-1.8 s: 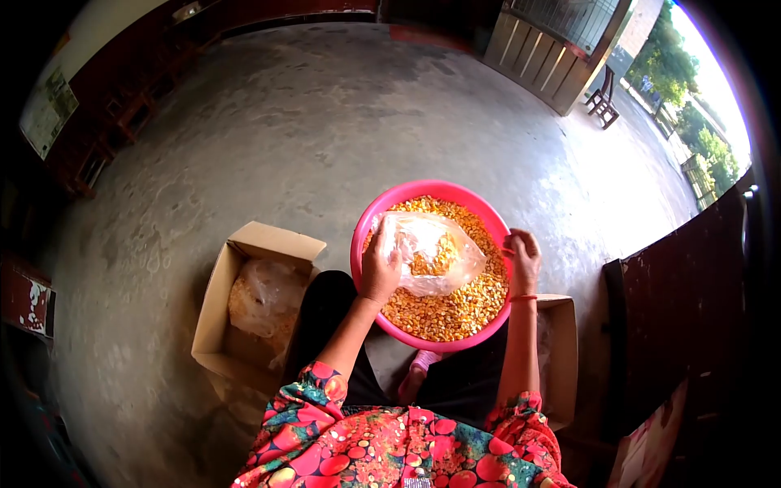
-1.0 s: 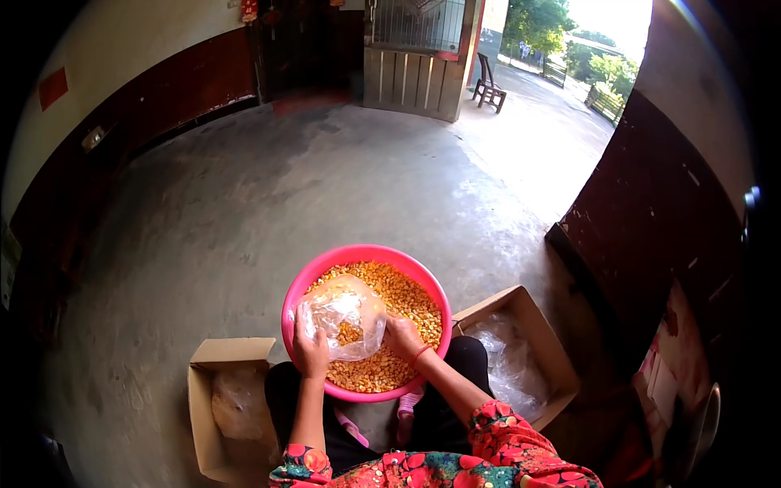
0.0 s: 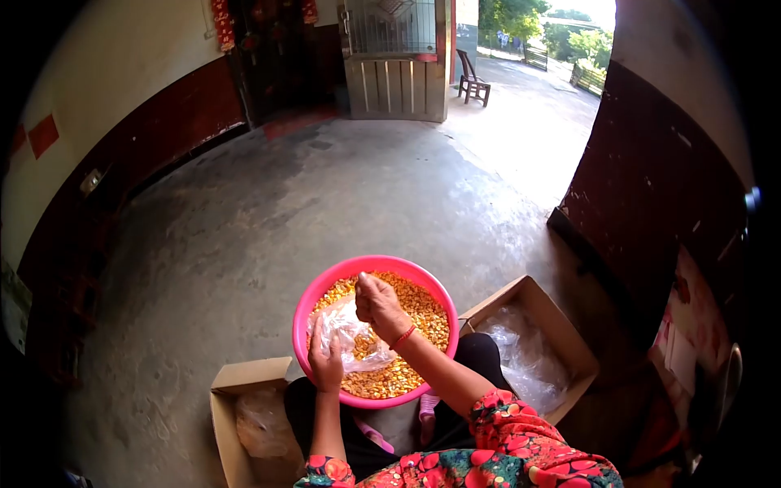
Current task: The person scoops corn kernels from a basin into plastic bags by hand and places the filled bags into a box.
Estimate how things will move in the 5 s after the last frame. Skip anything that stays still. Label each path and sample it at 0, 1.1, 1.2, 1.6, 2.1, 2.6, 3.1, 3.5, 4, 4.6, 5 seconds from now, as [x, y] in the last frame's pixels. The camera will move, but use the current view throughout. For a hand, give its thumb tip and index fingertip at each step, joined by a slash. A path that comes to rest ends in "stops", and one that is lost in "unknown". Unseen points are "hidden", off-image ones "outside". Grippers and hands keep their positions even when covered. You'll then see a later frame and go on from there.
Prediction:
left hand: [335, 337]/[320, 319] [332, 343]/[315, 319] [334, 342]/[316, 319] [333, 347]/[318, 323] [334, 346]/[321, 322] [330, 336]/[322, 322] [329, 337]/[322, 323] [329, 339]/[323, 324] [328, 339]/[323, 325] [337, 341]/[329, 327] [340, 343]/[332, 329]
right hand: [365, 274]/[364, 293] [395, 329]/[392, 321] [392, 332]/[390, 325] [390, 321]/[391, 321] [385, 259]/[385, 281] [336, 322]/[339, 331] [398, 287]/[399, 287] [396, 321]/[396, 318] [407, 293]/[402, 301] [395, 298]/[390, 304] [383, 309]/[383, 308]

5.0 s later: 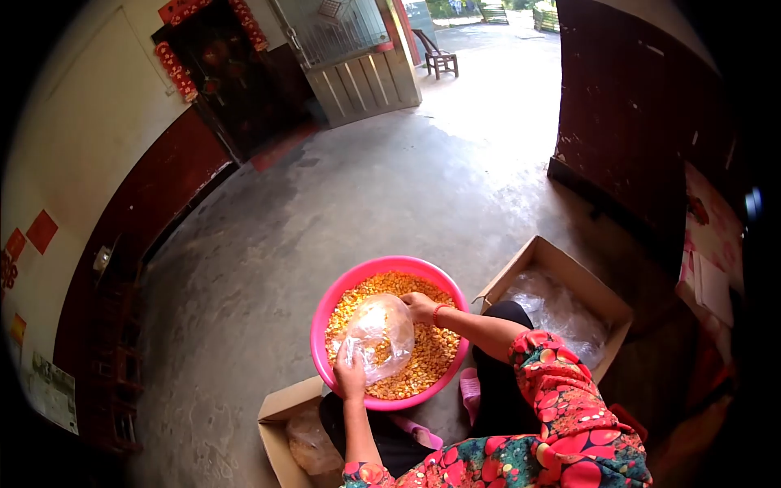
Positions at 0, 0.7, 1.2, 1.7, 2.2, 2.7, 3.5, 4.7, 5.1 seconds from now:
right hand: [391, 310]/[392, 308] [355, 323]/[354, 328] [375, 337]/[370, 337] [390, 290]/[381, 286] [404, 303]/[398, 299] [401, 292]/[401, 293] [362, 332]/[360, 338] [406, 327]/[407, 324] [402, 298]/[402, 306]

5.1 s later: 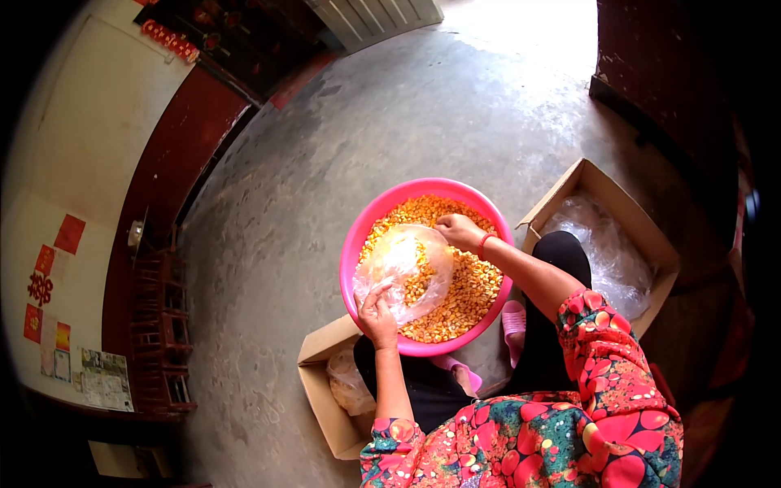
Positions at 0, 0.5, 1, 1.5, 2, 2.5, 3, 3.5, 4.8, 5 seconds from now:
left hand: [382, 295]/[383, 282] [388, 295]/[374, 274] stops
right hand: [436, 228]/[438, 235] [402, 261]/[406, 272] [406, 276]/[393, 274] [437, 202]/[433, 200] [454, 245]/[457, 246] [428, 231]/[427, 238] [400, 249]/[405, 264] [402, 280]/[392, 279] [436, 245]/[438, 246] [432, 225]/[434, 237]

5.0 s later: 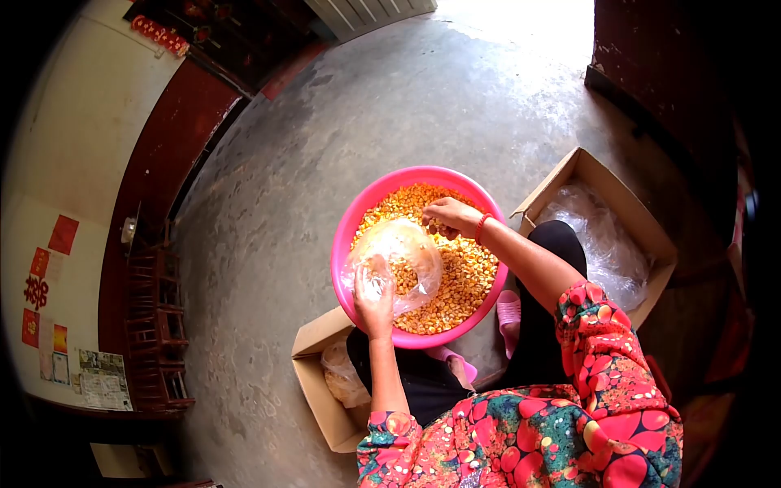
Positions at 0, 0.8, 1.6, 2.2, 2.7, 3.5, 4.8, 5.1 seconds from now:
left hand: [389, 283]/[361, 265] [378, 281]/[361, 266] [367, 292]/[366, 270] [380, 283]/[371, 271] [382, 289]/[388, 276] [379, 284]/[373, 274] [367, 289]/[370, 273] [368, 284]/[365, 270]
right hand: [425, 214]/[427, 226] [393, 272]/[389, 272] [434, 217]/[430, 212] [432, 236]/[433, 237] [411, 205]/[417, 218] [391, 248]/[384, 252] [418, 221]/[419, 231] [392, 268]/[395, 277]

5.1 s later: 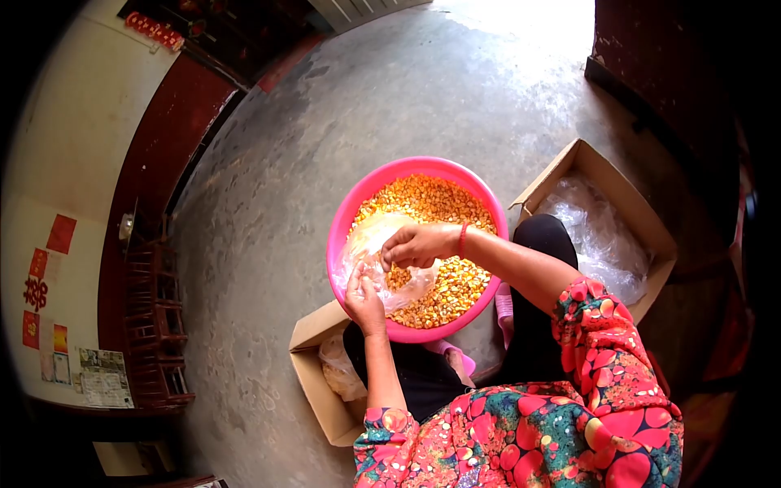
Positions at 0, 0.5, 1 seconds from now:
right hand: [387, 262]/[391, 270] [384, 271]/[374, 266] [413, 189]/[416, 193]

